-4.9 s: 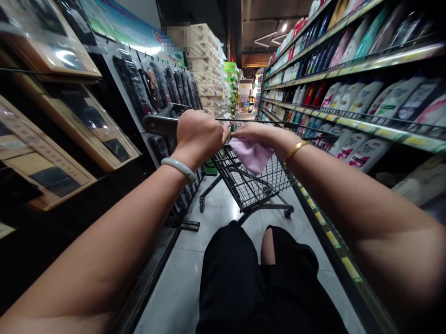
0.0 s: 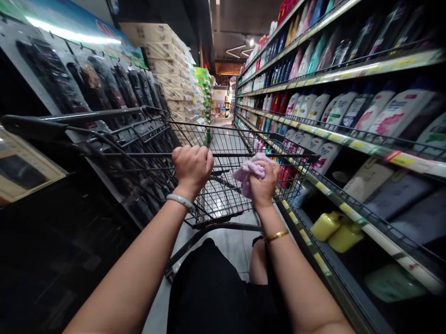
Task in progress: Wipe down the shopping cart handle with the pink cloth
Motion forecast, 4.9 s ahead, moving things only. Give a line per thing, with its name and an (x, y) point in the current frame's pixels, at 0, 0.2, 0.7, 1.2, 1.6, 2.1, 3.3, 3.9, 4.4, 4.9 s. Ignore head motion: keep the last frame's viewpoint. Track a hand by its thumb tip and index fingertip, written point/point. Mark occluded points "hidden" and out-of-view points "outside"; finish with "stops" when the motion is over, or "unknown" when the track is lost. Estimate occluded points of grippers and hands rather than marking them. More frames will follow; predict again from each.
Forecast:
pink cloth: (251, 172) (248, 173) (266, 165) (212, 201) (206, 202) (222, 202) (242, 205) (250, 197) (254, 192) (261, 189)
black wire shopping cart: (209, 172) (213, 169) (219, 167) (226, 167) (221, 168) (222, 172) (202, 176) (204, 176) (209, 175) (210, 175)
left hand: (209, 152)/(206, 162) (207, 152)/(204, 163) (207, 151)/(202, 163) (208, 151)/(203, 163) (207, 151)/(203, 163) (205, 152)/(201, 163) (205, 155)/(203, 166) (203, 156)/(200, 168) (201, 156)/(195, 169) (200, 157)/(195, 168)
right hand: (252, 171)/(252, 165) (247, 171)/(249, 168) (266, 165)/(269, 161) (208, 205)/(205, 199) (201, 211)/(194, 207) (224, 207)/(216, 200) (245, 203)/(243, 198) (251, 195)/(252, 190) (253, 192)/(257, 189) (259, 188)/(265, 185)

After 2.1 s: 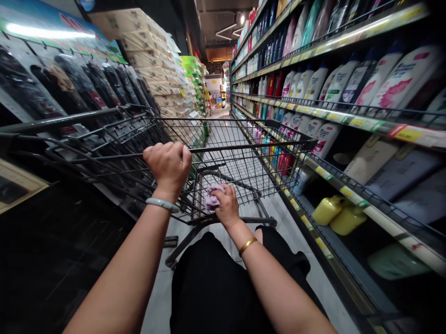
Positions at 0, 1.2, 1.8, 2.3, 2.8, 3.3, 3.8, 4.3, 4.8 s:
pink cloth: (214, 197) (234, 198) (240, 190) (244, 185) (251, 181) (254, 178) (234, 171) (234, 160) (246, 163)
black wire shopping cart: (206, 167) (184, 172) (185, 172) (189, 171) (192, 171) (195, 170) (195, 170) (198, 167) (208, 167)
left hand: (185, 146)/(182, 159) (184, 149)/(184, 162) (181, 151)/(180, 164) (179, 152)/(174, 166) (179, 152)/(173, 165) (178, 152)/(173, 166) (178, 152)/(173, 166) (177, 151)/(172, 167) (214, 140)/(213, 143)
right hand: (216, 201)/(208, 195) (236, 196)/(235, 191) (241, 188)/(241, 183) (242, 184)/(246, 181) (249, 180)/(254, 177) (254, 180)/(260, 175) (232, 175)/(236, 170) (229, 162)/(231, 158) (243, 166)/(246, 156)

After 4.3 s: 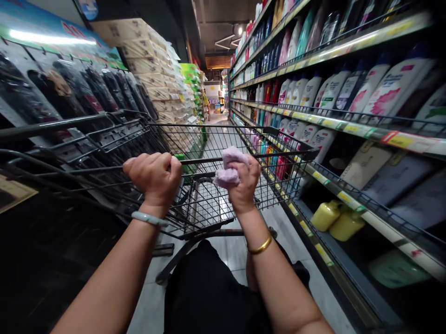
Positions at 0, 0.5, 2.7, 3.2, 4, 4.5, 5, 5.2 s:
pink cloth: (231, 167) (243, 170) (296, 180) (287, 182) (272, 185) (259, 187) (254, 184) (252, 185)
black wire shopping cart: (195, 174) (205, 174) (206, 175) (204, 174) (201, 173) (202, 169) (206, 165) (207, 165)
left hand: (174, 158)/(167, 174) (211, 147)/(210, 150) (243, 153)/(232, 163) (243, 152)/(231, 163) (245, 149)/(234, 160) (244, 146)/(236, 156) (240, 143)/(233, 151) (240, 143)/(232, 153)
right hand: (226, 168)/(228, 164) (240, 173)/(243, 163) (299, 175)/(307, 173) unknown

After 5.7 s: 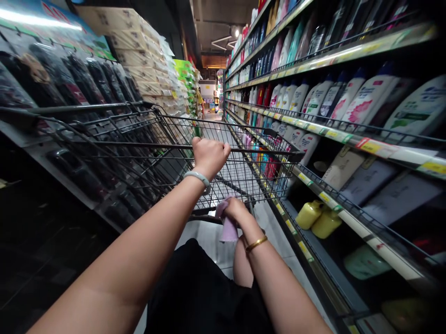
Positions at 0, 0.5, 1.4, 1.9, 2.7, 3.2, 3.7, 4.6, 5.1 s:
pink cloth: (226, 221) (236, 214) (259, 197) (267, 191) (239, 179) (295, 194) (292, 190) (273, 202) (265, 193)
black wire shopping cart: (199, 162) (201, 164) (201, 172) (204, 174) (200, 173) (195, 175) (196, 173) (216, 167) (201, 170)
left hand: (226, 143)/(221, 156) (227, 145)/(221, 158) (227, 153)/(221, 168) (227, 156)/(220, 171) (221, 157)/(216, 170) (221, 158)/(214, 173) (224, 157)/(216, 172) (283, 169)/(269, 176) (259, 171)/(250, 177)

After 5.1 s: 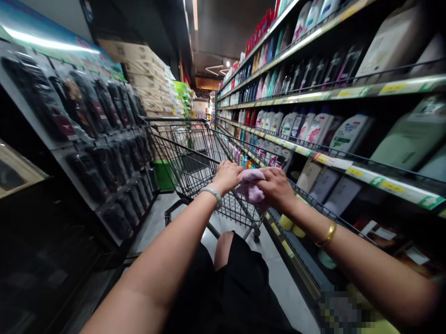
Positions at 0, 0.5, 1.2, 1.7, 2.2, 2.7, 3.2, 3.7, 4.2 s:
pink cloth: (252, 186) (249, 183) (243, 193) (247, 192) (238, 199) (225, 217) (218, 227) (229, 217) (237, 198)
black wire shopping cart: (206, 171) (201, 172) (211, 168) (216, 167) (213, 171) stops
left hand: (247, 171)/(241, 177) (235, 172)/(233, 178) (240, 179)/(235, 184) (230, 177)/(224, 193) (227, 177)/(221, 194) (227, 177)/(218, 194) (222, 179)/(215, 195) (220, 179)/(213, 196) (218, 180)/(211, 196)
right hand: (253, 190)/(250, 186) (256, 180)/(251, 176) (243, 197)/(245, 186) (240, 194)/(242, 188) (235, 202)/(241, 191) (225, 214)/(224, 204) (220, 222)/(221, 216) (228, 217)/(232, 211) (234, 203)/(236, 196)

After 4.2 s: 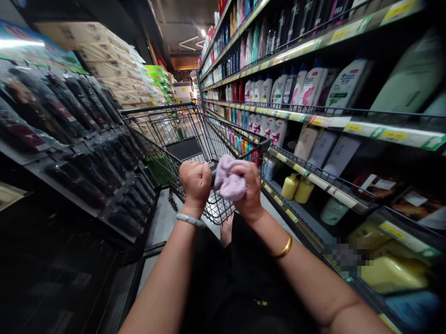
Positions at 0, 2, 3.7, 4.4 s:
pink cloth: (230, 179) hidden (242, 164) (232, 159)
black wire shopping cart: (199, 154) (186, 163) (190, 163) (201, 162)
left hand: (206, 164)/(203, 182) (195, 170)/(195, 186) (219, 164)/(203, 177) (198, 165)/(183, 179)

